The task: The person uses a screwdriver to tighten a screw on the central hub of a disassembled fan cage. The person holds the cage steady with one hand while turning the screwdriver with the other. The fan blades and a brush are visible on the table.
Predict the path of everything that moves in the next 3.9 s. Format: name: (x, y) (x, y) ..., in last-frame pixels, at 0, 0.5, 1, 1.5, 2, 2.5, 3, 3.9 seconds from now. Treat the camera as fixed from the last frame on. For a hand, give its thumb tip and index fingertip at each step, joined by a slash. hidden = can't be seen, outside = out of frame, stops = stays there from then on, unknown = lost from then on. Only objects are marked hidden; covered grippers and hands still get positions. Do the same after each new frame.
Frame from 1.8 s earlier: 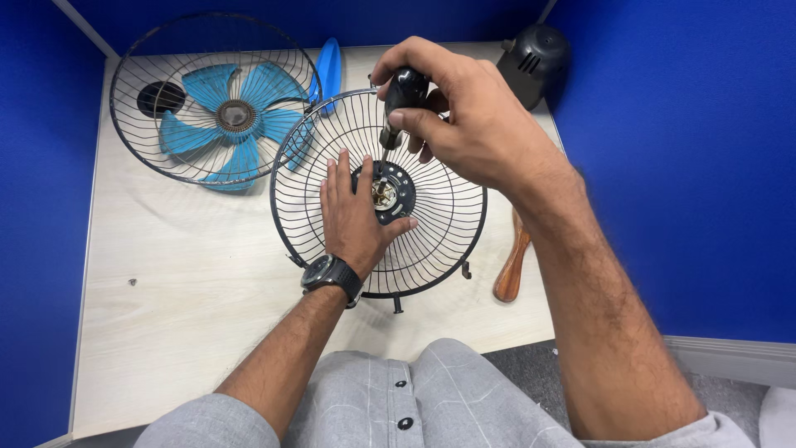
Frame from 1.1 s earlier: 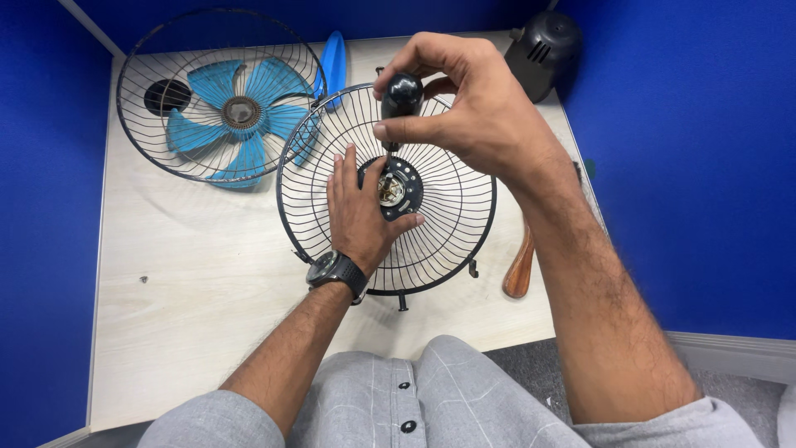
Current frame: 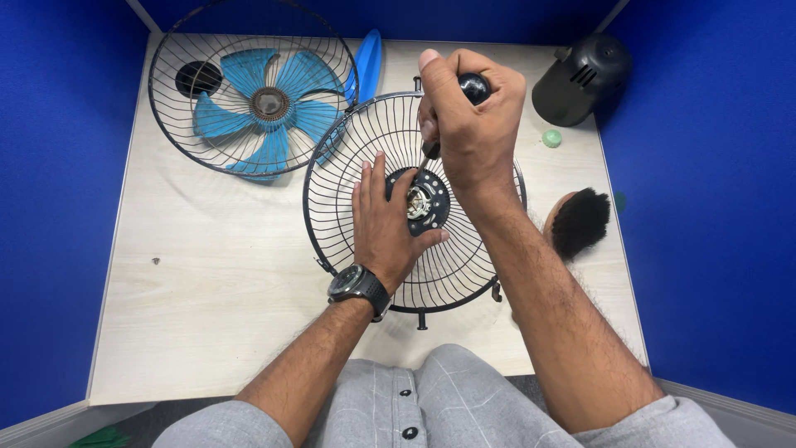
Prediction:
black-handled screwdriver: (448, 122) (447, 126) (451, 134) (453, 130) (457, 132) (452, 137) (449, 132) (435, 135)
right hand: (429, 57)/(437, 113) (443, 86)/(431, 116) (444, 82)/(450, 127) (480, 65)/(450, 112) (475, 66)/(461, 123) (483, 68)/(449, 116) (450, 86)/(450, 132) (443, 81)/(429, 126)

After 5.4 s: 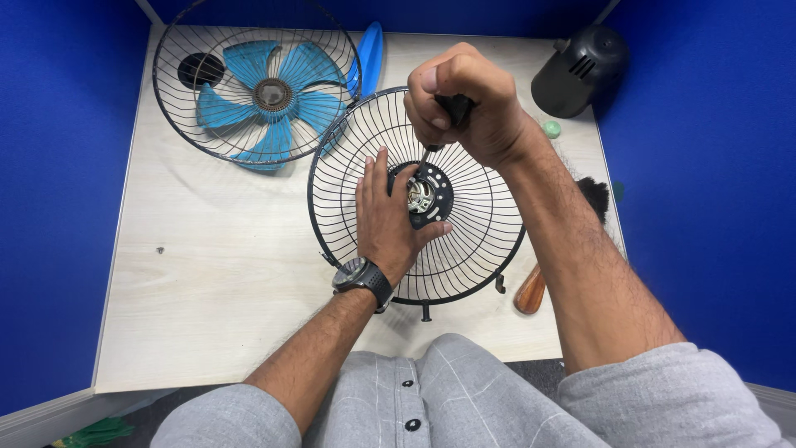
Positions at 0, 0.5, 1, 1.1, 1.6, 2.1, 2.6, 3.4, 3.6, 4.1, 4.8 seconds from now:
black-handled screwdriver: (445, 118) (433, 123) (425, 117) (425, 118) (449, 114) (458, 106) (448, 108) (434, 113) (435, 114) (427, 122) (452, 113)
left hand: (454, 232)/(413, 165) (454, 229)/(410, 165) (448, 230)/(412, 163) (449, 230)/(410, 164) (451, 231)/(411, 167) (451, 227)/(410, 164) (452, 225)/(410, 162) (451, 229)/(408, 163) (451, 232)/(397, 156) (452, 232)/(391, 154) (452, 232)/(390, 155)
right hand: (440, 79)/(449, 123) (425, 74)/(426, 115) (419, 67)/(412, 119) (420, 68)/(411, 119) (446, 67)/(437, 121) (476, 29)/(456, 107) (475, 36)/(438, 110) (436, 70)/(421, 127) (425, 57)/(433, 119) (417, 70)/(414, 130) (455, 61)/(444, 123)

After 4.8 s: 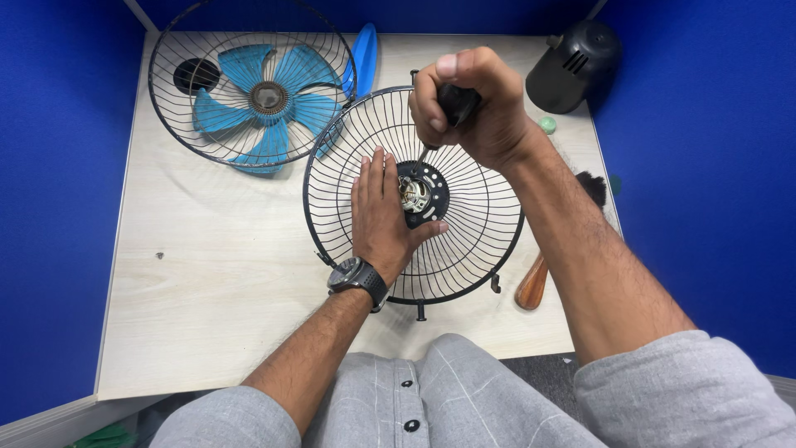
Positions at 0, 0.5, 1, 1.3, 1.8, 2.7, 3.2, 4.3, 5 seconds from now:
black-handled screwdriver: (448, 115) (463, 116) (459, 117) (445, 113) (429, 128) (430, 128) (436, 116) (445, 121) (444, 117)
left hand: (450, 233)/(388, 157) (450, 231)/(387, 156) (450, 232)/(391, 157) (448, 235)/(394, 157) (448, 233)/(395, 156) (447, 233)/(411, 164) stops
right hand: (450, 62)/(440, 124) (484, 59)/(461, 119) (472, 62)/(456, 122) (443, 65)/(441, 120) (428, 82)/(416, 135) (422, 85)/(406, 122) (423, 67)/(441, 111) (472, 59)/(445, 102) (441, 75)/(429, 133)

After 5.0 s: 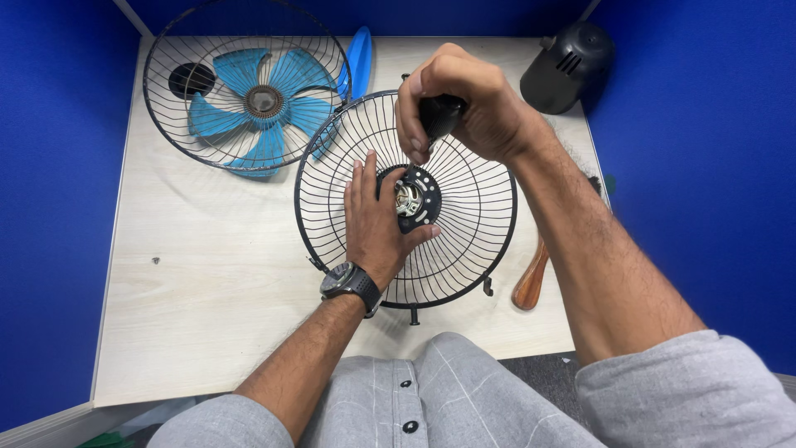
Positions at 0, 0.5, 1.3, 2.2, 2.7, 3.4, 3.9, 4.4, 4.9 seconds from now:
black-handled screwdriver: (434, 122) (430, 122) (424, 117) (416, 119) (404, 118) (439, 111) (426, 118) (427, 116) (427, 106)
right hand: (430, 81)/(419, 138) (435, 58)/(440, 116) (435, 63)/(409, 82) (406, 66)/(407, 118) (390, 72)/(387, 124) (439, 52)/(435, 114) (429, 61)/(425, 121) (390, 104)/(414, 118) (392, 103)/(422, 116)

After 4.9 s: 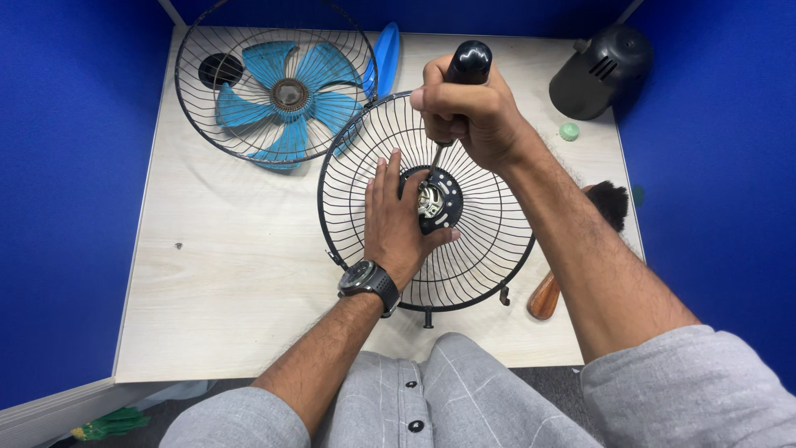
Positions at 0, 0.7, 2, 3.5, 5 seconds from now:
right hand: (421, 101)/(450, 115) (430, 99)/(448, 122) (427, 106)/(462, 115) (411, 103)/(426, 129) (437, 111)/(466, 124)

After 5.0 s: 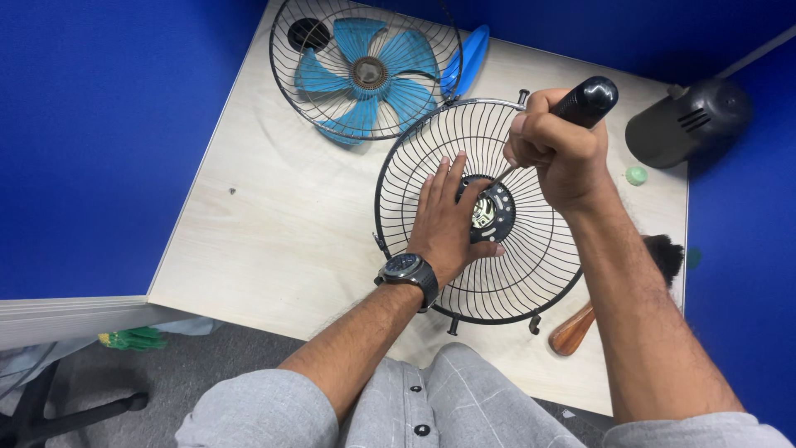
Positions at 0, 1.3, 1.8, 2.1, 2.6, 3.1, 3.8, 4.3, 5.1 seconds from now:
black-handled screwdriver: (553, 129) (555, 130) (567, 146) (564, 141) (543, 133) (562, 122) (565, 133) (572, 145) (566, 115)
right hand: (528, 126)/(556, 145) (534, 104)/(529, 135) (535, 131)/(548, 158) (529, 141)/(552, 158) (500, 130)/(521, 143) (528, 116)/(528, 130) (537, 110)/(533, 132) (553, 108)/(541, 132) (535, 123)/(542, 136)

